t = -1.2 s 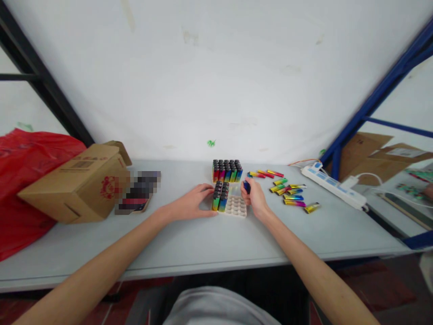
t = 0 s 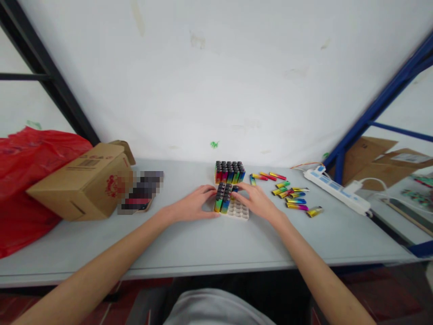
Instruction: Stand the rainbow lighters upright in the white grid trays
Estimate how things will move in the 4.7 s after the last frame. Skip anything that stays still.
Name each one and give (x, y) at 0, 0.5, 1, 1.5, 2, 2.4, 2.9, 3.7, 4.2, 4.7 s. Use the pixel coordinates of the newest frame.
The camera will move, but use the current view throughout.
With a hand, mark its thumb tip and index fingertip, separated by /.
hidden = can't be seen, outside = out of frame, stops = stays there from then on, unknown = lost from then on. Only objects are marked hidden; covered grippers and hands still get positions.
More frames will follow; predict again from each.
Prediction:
blue and gold rainbow lighter: (253, 181) (252, 182) (259, 182) (255, 192) (245, 197) (236, 193) stops
red and gold rainbow lighter: (260, 177) (260, 177) (260, 177) (260, 177) (260, 177) (260, 177) (258, 176) (254, 195) (253, 194) (253, 192)
right hand: (236, 191)/(234, 189) (254, 185)/(253, 179) (251, 178)/(255, 190) (246, 189)/(252, 201) (242, 192)/(249, 201) (234, 198)/(238, 201) (257, 178)/(257, 178) (249, 182)/(248, 190) (250, 184)/(255, 200) (254, 182)/(247, 194)

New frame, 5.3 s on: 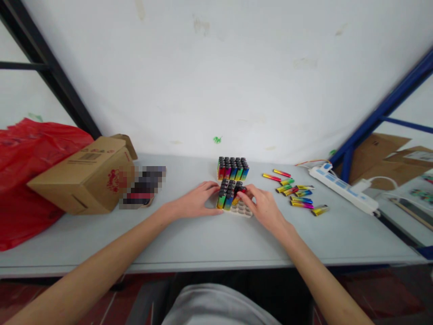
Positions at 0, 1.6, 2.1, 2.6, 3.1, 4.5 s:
red and gold rainbow lighter: (271, 177) (271, 178) (266, 184) (264, 185) (257, 190) (237, 198)
right hand: (240, 194)/(241, 196) (272, 178)/(272, 178) (265, 170)/(263, 178) (254, 181)/(261, 195) (253, 187)/(252, 197) (276, 171)/(276, 170)

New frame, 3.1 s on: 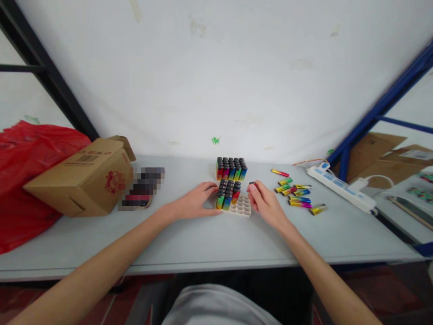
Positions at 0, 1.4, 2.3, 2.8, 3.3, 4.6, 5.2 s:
red and gold rainbow lighter: (254, 190) (235, 198) (235, 198) (235, 198) (235, 198) hidden hidden
red and gold rainbow lighter: (280, 172) (276, 168) (255, 190) (259, 191) hidden (235, 202) (235, 202)
right hand: (251, 187)/(250, 197) (274, 170)/(274, 169) (250, 183)/(255, 198) (248, 188)/(258, 201) unknown

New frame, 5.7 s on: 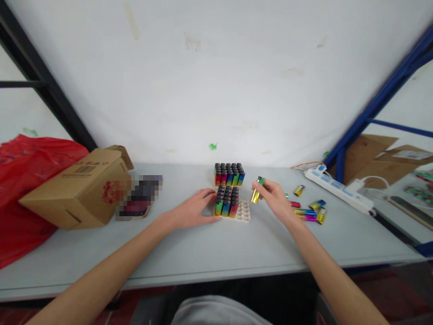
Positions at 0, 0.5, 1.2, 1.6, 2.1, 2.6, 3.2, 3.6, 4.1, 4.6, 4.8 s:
green and gold rainbow lighter: (257, 190) (259, 189) (255, 188) (245, 193) (242, 195) (242, 195) (242, 195) (242, 195) (242, 195) hidden hidden
green and gold rainbow lighter: (279, 194) (279, 194) (279, 194) (279, 194) (278, 191) (280, 178) (263, 188) (263, 190) (253, 200) (242, 198) (242, 198)
right hand: (252, 183)/(254, 190) (249, 184)/(258, 200) (250, 187)/(248, 195) (242, 190)/(247, 199) (270, 191)/(266, 188) (276, 176)/(275, 177) (252, 182)/(260, 198) (252, 185)/(260, 199) (248, 194)/(257, 204) (246, 203)/(249, 205) (282, 197)/(281, 196)

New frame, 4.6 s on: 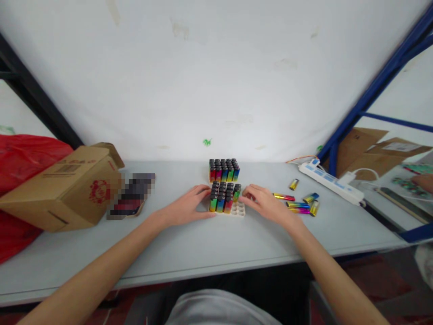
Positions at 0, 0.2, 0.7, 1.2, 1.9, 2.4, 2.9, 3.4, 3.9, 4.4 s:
red and gold rainbow lighter: (284, 197) (282, 195) (278, 179) (255, 182) (254, 187) (242, 197) (237, 195) stops
gold and silver rainbow lighter: (294, 184) (294, 184) (294, 184) (294, 184) (294, 184) (294, 184) (294, 184) (295, 185) (261, 183) (254, 189)
right hand: (241, 198)/(244, 200) (276, 192)/(276, 190) (276, 179)/(276, 179) (248, 176)/(254, 190) (245, 183)/(250, 195) (240, 191)/(246, 202) (234, 200)/(239, 200) (291, 179)/(298, 181) (255, 178)/(259, 192) (248, 187)/(257, 203)

